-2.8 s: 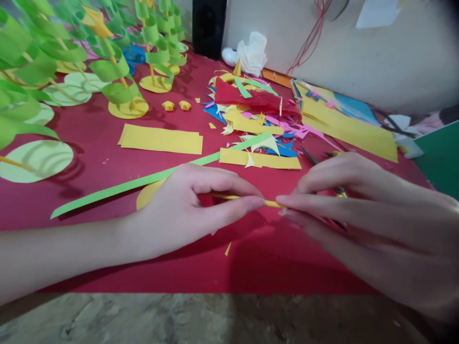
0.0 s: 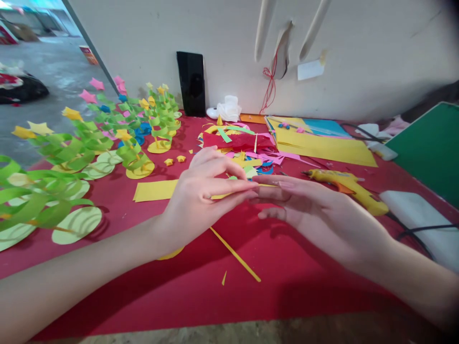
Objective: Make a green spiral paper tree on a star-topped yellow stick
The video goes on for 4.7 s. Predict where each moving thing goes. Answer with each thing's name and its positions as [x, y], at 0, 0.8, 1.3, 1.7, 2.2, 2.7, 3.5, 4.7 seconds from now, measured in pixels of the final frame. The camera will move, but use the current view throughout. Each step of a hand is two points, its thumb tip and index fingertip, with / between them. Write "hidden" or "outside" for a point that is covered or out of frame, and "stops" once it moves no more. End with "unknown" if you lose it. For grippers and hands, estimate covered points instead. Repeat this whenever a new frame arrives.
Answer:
rolled yellow paper stick: [235, 254] [235, 254] [235, 254] [235, 254] [235, 254] [233, 254] [262, 206] [292, 183]
small white scrap of tape backing: [267, 186] [272, 199] [264, 197] [266, 204] [255, 178] [235, 190] [233, 191] [220, 255]
left hand: [254, 193]/[262, 193] [256, 200]/[261, 205] [267, 203]/[273, 206] [269, 209]/[272, 214] [256, 182]/[256, 190] [238, 165]/[228, 188] [233, 179]/[229, 189] [261, 186]/[288, 201]
right hand: [284, 183]/[266, 179] [290, 191]/[265, 187] [270, 202]/[263, 229] [268, 206]/[270, 235] [258, 216]/[271, 240] [247, 254]/[243, 257] [259, 208]/[259, 208] [282, 192]/[284, 184]

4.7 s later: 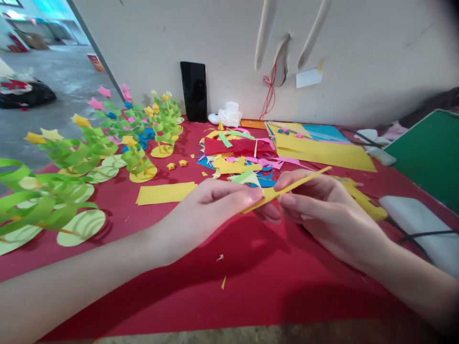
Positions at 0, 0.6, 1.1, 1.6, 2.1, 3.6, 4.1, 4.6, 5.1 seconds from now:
rolled yellow paper stick: [287, 189] [307, 185] [321, 181] [323, 189] [288, 196] [278, 202] [285, 195] [290, 191] [287, 195]
left hand: [260, 192]/[285, 206] [265, 213]/[277, 226] [268, 226]/[288, 234] [281, 228]/[298, 241] [263, 208]/[282, 209] [263, 217]/[262, 222] [264, 216]/[273, 219] [258, 220]/[264, 238] [256, 218]/[268, 231]
right hand: [280, 197]/[281, 190] [286, 203]/[285, 202] [282, 211]/[283, 202] [284, 216]/[283, 214] [282, 200]/[279, 208] [270, 205]/[279, 218] [274, 205]/[279, 216] [270, 207]/[277, 216] [273, 210]/[275, 217]

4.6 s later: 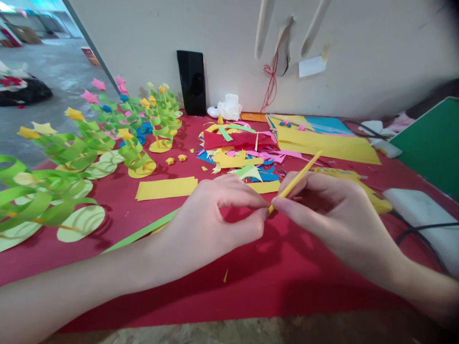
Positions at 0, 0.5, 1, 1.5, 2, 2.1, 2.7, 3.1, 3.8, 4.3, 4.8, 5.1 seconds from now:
rolled yellow paper stick: [295, 183] [292, 186] [294, 188] [290, 186] [281, 190] [282, 190] [281, 191] [260, 172] [265, 193] [269, 201] [274, 213] [276, 223]
left hand: [259, 213]/[266, 232] [258, 212]/[270, 225] [258, 216]/[274, 226] [268, 212]/[274, 217] [263, 214]/[262, 225] [260, 211]/[259, 223] [281, 213]/[290, 215] [266, 194]/[273, 192] [257, 211]/[271, 202] [269, 222]/[301, 238] [269, 218]/[282, 217] [265, 218]/[276, 226]
right hand: [272, 200]/[279, 209] [275, 203]/[278, 210] [275, 201]/[279, 210] [272, 197]/[284, 209] [267, 201]/[280, 215] [268, 201]/[279, 213] [279, 194]/[278, 203] [278, 198]/[274, 215] [277, 209]/[286, 239] [278, 222]/[287, 248] [282, 221]/[293, 257] [281, 219]/[299, 257]

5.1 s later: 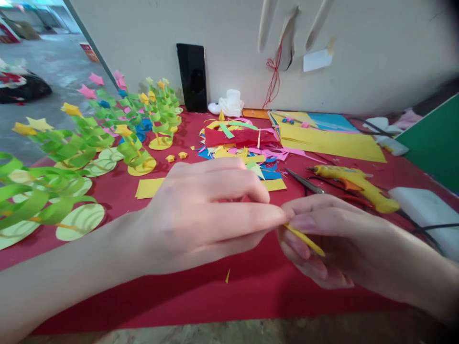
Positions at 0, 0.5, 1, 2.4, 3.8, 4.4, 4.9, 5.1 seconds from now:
right hand: [287, 220]/[308, 260] [277, 225]/[298, 256] [277, 222]/[301, 256] [286, 234]/[304, 258] [285, 255]/[303, 264] [273, 256]/[296, 265] [284, 252]/[311, 266] [280, 249]/[299, 259]

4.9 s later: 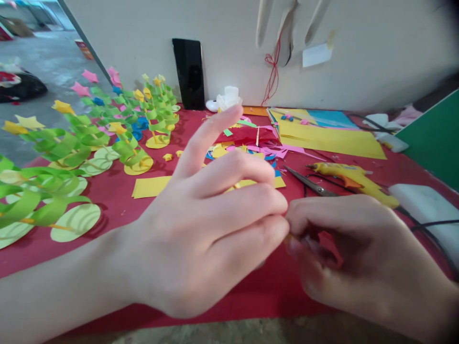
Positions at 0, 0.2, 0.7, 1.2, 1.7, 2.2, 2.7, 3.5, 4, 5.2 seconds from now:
rolled yellow paper stick: [276, 226] [279, 226] [285, 225] [285, 189] [271, 217] [271, 219] [278, 236] [282, 231] [284, 233] [262, 203]
left hand: [272, 213]/[275, 245] [276, 211]/[288, 251] [265, 220]/[275, 249] [259, 199]/[265, 205] [263, 183]/[264, 175] [252, 165]/[238, 188] [273, 193]/[277, 194] [274, 198]/[281, 208] [272, 203]/[283, 206] [260, 181]/[261, 198]
right hand: [282, 252]/[310, 266] [278, 249]/[298, 259] [286, 238]/[299, 255] [298, 187]/[291, 199] [282, 187]/[275, 214] [275, 218]/[245, 201] [278, 218]/[253, 169] [281, 217]/[257, 163] [286, 213]/[260, 164] [260, 209]/[260, 232]

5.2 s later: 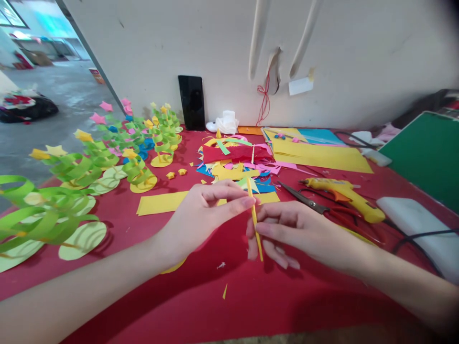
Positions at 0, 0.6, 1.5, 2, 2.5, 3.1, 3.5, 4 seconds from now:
rolled yellow paper stick: [255, 220] [271, 204] [286, 223] [302, 236] [298, 245] [285, 223] [288, 210] [274, 220]
left hand: [252, 200]/[254, 215] [256, 215]/[255, 205] [257, 228]/[272, 228] [273, 264]/[284, 255] [272, 240]/[293, 245] [260, 225]/[264, 229] [263, 230]/[267, 237] [251, 196]/[256, 223]
right hand: [253, 225]/[255, 246] [278, 205]/[271, 213] [291, 223]/[285, 239] [309, 246]/[298, 255] [324, 252]/[308, 251] [308, 224]/[296, 231] [274, 221]/[274, 223] [264, 232]/[274, 241]

